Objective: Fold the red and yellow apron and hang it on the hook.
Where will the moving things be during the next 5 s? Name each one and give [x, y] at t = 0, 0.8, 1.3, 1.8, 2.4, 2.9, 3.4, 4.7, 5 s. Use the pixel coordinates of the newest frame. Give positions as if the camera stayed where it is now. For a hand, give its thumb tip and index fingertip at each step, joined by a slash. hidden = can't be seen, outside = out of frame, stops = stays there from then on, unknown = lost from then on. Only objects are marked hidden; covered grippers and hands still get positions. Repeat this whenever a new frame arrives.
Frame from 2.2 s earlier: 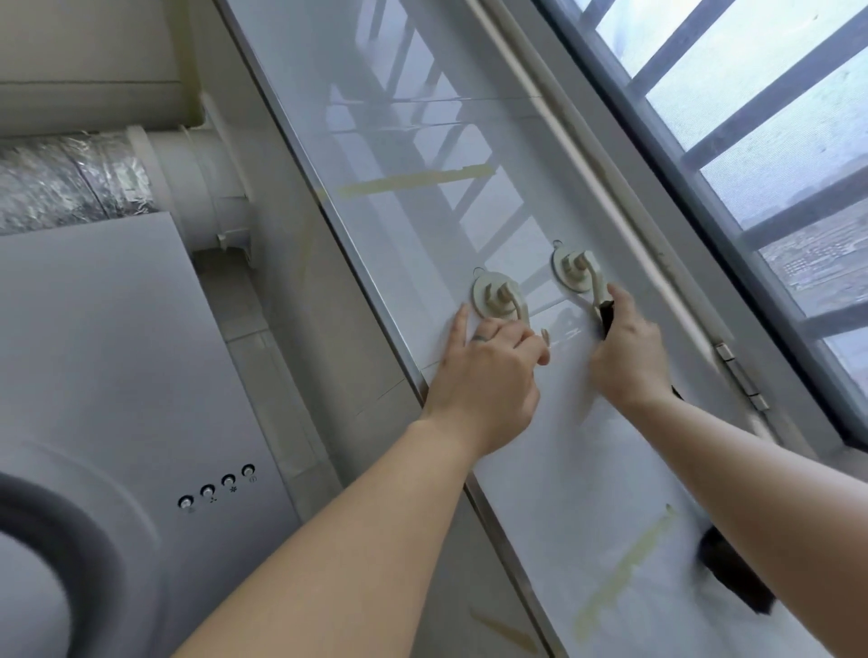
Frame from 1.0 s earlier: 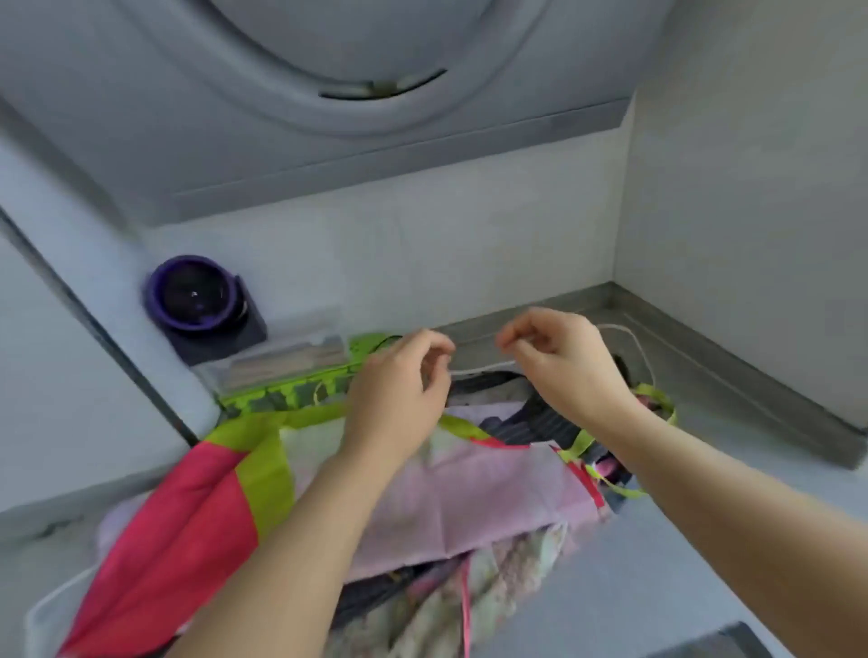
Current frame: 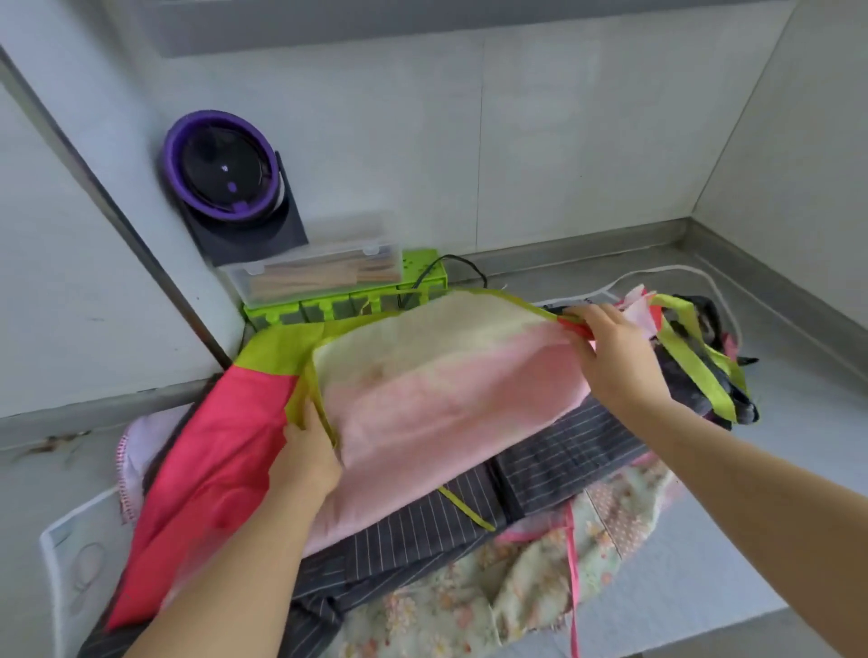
red and yellow apron: [387, 414] [298, 495] [387, 454] [410, 451] [424, 453] [453, 466] [330, 372] [196, 200] [213, 159]
left hand: [324, 454]/[300, 398] [245, 424]/[294, 454] [499, 550]/[511, 509] [454, 394]/[453, 349] [433, 404]/[421, 377] [412, 386]/[410, 391] outside outside outside
right hand: [575, 327]/[564, 308] [435, 393]/[387, 362] [554, 427]/[579, 431] [527, 438]/[589, 400] [612, 377]/[599, 343] [705, 376]/[681, 342] [645, 126]/[627, 94] [550, 14]/[526, 6] [504, 31]/[527, 14]

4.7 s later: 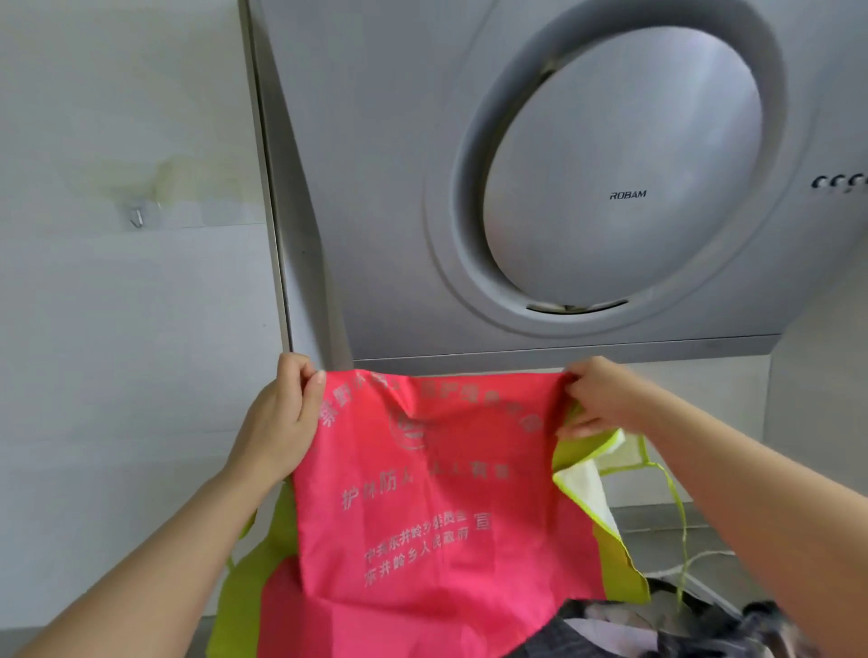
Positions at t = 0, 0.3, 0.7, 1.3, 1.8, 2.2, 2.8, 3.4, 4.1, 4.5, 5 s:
red and yellow apron: [427, 509] [432, 488] [482, 531] [455, 524] [432, 531] [418, 548] [388, 570] [417, 551] [419, 531] [362, 519] [422, 466]
left hand: [317, 369]/[308, 380] [318, 358]/[303, 366] [352, 506]/[339, 505] [287, 379]/[305, 367] [295, 382]/[294, 390] [267, 360]/[272, 364] [246, 392]/[249, 399] [240, 426]/[244, 421] [310, 381]/[318, 384] [328, 349]/[331, 355] [292, 334]/[284, 330]
right hand: [576, 397]/[562, 397] [552, 400]/[565, 390] [607, 376]/[588, 368] [585, 435]/[595, 437] [565, 488]/[575, 479] [540, 515]/[549, 513] [600, 514]/[582, 500] [612, 436]/[597, 406] [576, 483]/[572, 431] [497, 486]/[505, 488] [579, 358]/[593, 351]

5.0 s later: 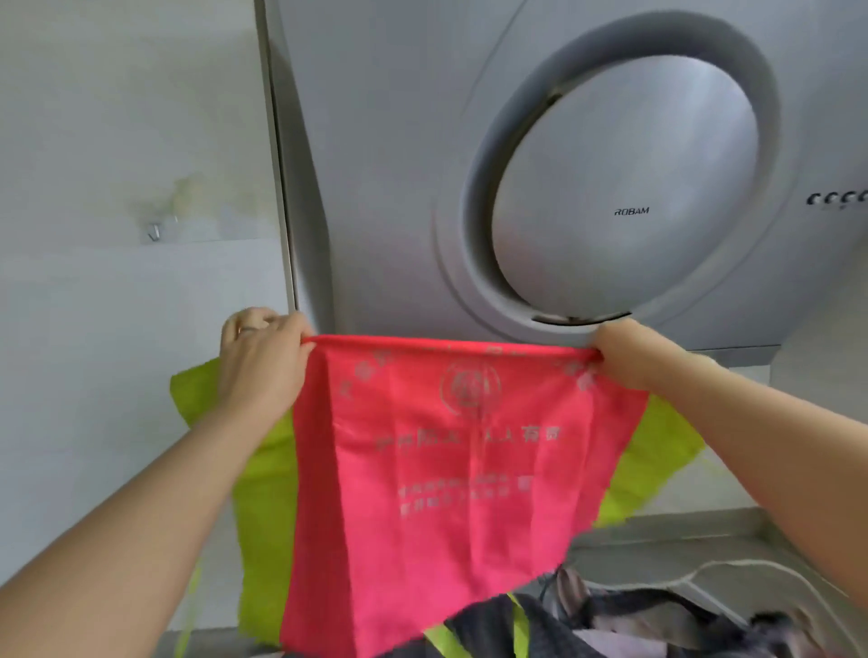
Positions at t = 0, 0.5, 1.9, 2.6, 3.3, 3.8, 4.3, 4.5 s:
red and yellow apron: [434, 475] [503, 524] [476, 546] [451, 492] [457, 472] [456, 431] [489, 561] [471, 451]
left hand: [308, 345]/[299, 341] [360, 390]/[335, 406] [317, 432]/[327, 435] [318, 388]/[308, 387] [282, 370]/[304, 359] [188, 312]/[206, 291] [270, 419]/[277, 423] [249, 351]/[257, 351]
right hand: [586, 368]/[599, 362] [627, 436]/[631, 420] [577, 443]/[573, 442] [597, 383]/[588, 382] [598, 367]/[587, 359] [704, 294]/[684, 277] [607, 388]/[602, 396] [631, 332]/[619, 329]

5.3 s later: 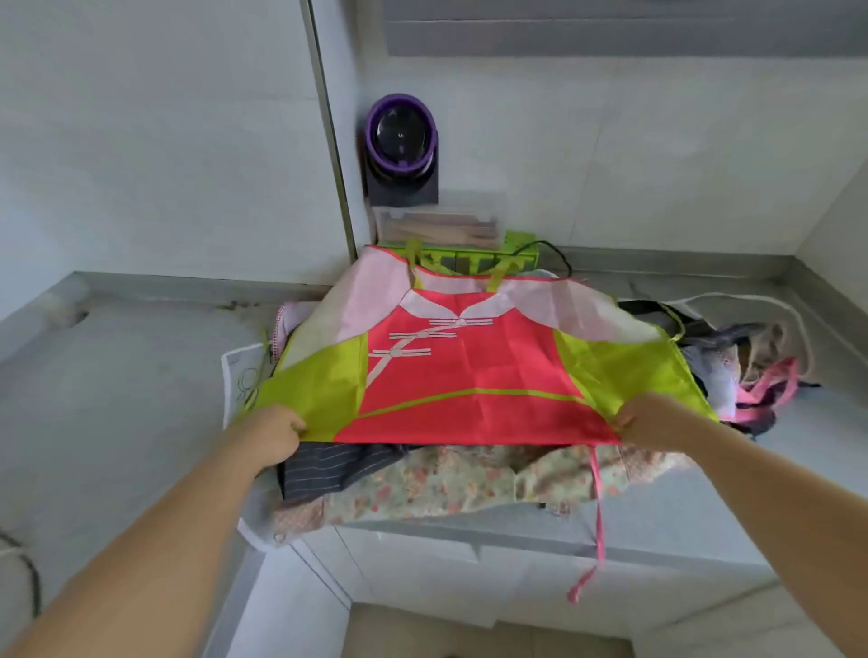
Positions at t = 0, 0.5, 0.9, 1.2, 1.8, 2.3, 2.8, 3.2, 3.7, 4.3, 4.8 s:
red and yellow apron: [468, 366] [472, 367] [471, 374] [489, 377] [483, 380] [487, 382] [483, 386] [486, 381] [486, 398] [493, 398] [503, 442]
left hand: [283, 429]/[305, 421] [352, 371]/[362, 353] [362, 338]/[356, 348] [374, 359]/[357, 363] [452, 410]/[442, 384] [472, 443]/[471, 401] [459, 478]/[462, 425] [451, 443]/[452, 445] [371, 510]/[417, 436] [356, 471]/[379, 471] [337, 405]/[330, 411]
right hand: [619, 431]/[617, 436] [579, 374]/[583, 348] [580, 346]/[588, 339] [626, 370]/[635, 376] [622, 397]/[623, 381] [558, 437]/[564, 401] [551, 474]/[552, 445] [570, 445]/[561, 459] [615, 499]/[586, 463] [649, 470]/[658, 501] [679, 440]/[674, 448]

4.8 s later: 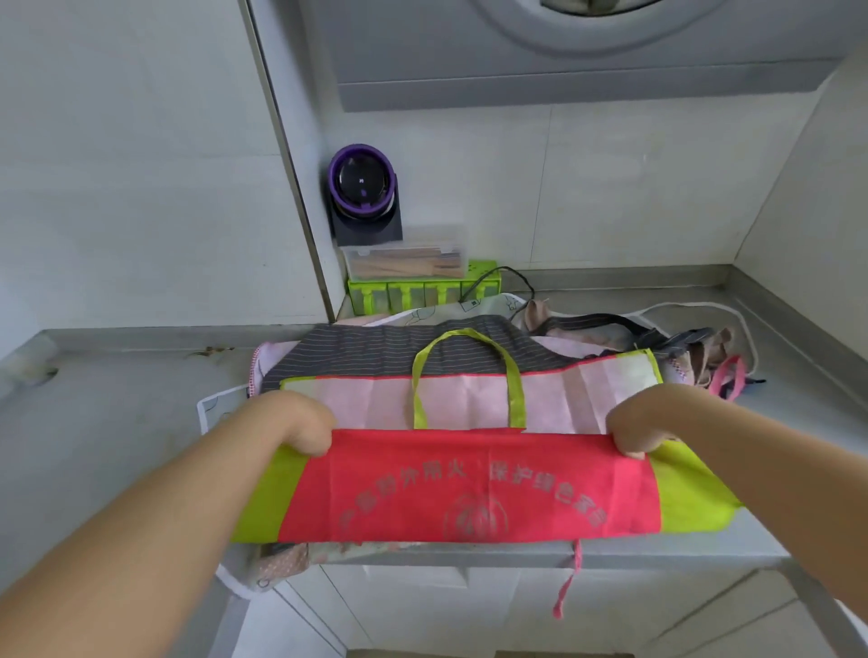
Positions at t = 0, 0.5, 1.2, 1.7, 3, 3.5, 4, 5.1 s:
red and yellow apron: [475, 461] [462, 436] [461, 436] [458, 447] [454, 431] [446, 421] [462, 423] [466, 437]
left hand: [312, 440]/[307, 447] [336, 382]/[343, 388] [374, 391]/[384, 368] [437, 411]/[433, 400] [390, 415]/[393, 400] [391, 405]/[390, 380] [392, 471]/[432, 427] [378, 411]/[376, 407]
right hand: [635, 443]/[632, 452] [575, 367]/[572, 373] [556, 368]/[563, 375] [552, 378]/[565, 376] [439, 435]/[453, 405] [441, 416]/[450, 385] [535, 497]/[501, 435] [516, 407]/[525, 412]

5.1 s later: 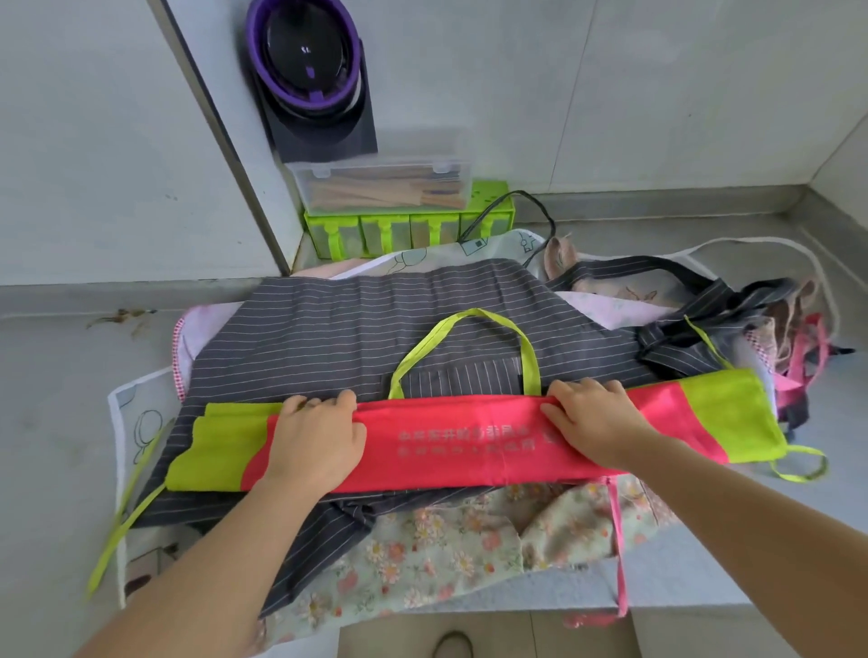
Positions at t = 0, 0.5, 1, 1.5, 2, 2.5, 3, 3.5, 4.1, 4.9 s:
red and yellow apron: [475, 441] [475, 438] [473, 444] [480, 440] [481, 434] [470, 451] [471, 451] [478, 444] [490, 448] [477, 413]
left hand: [355, 411]/[352, 400] [447, 427]/[451, 402] [448, 446]/[448, 417] [438, 496]/[452, 449] [401, 465]/[438, 420] [369, 436]/[356, 441] [307, 428]/[282, 452] [449, 429]/[465, 411] [495, 418]/[460, 434] [484, 366]/[485, 401]
right hand: [542, 399]/[552, 402] [544, 400]/[555, 412] [612, 387]/[628, 395] [530, 487]/[491, 453] [575, 488]/[540, 453] [565, 423]/[561, 427] [560, 429]/[564, 426] [545, 429]/[558, 425] [559, 412]/[575, 417] [471, 368]/[497, 406]

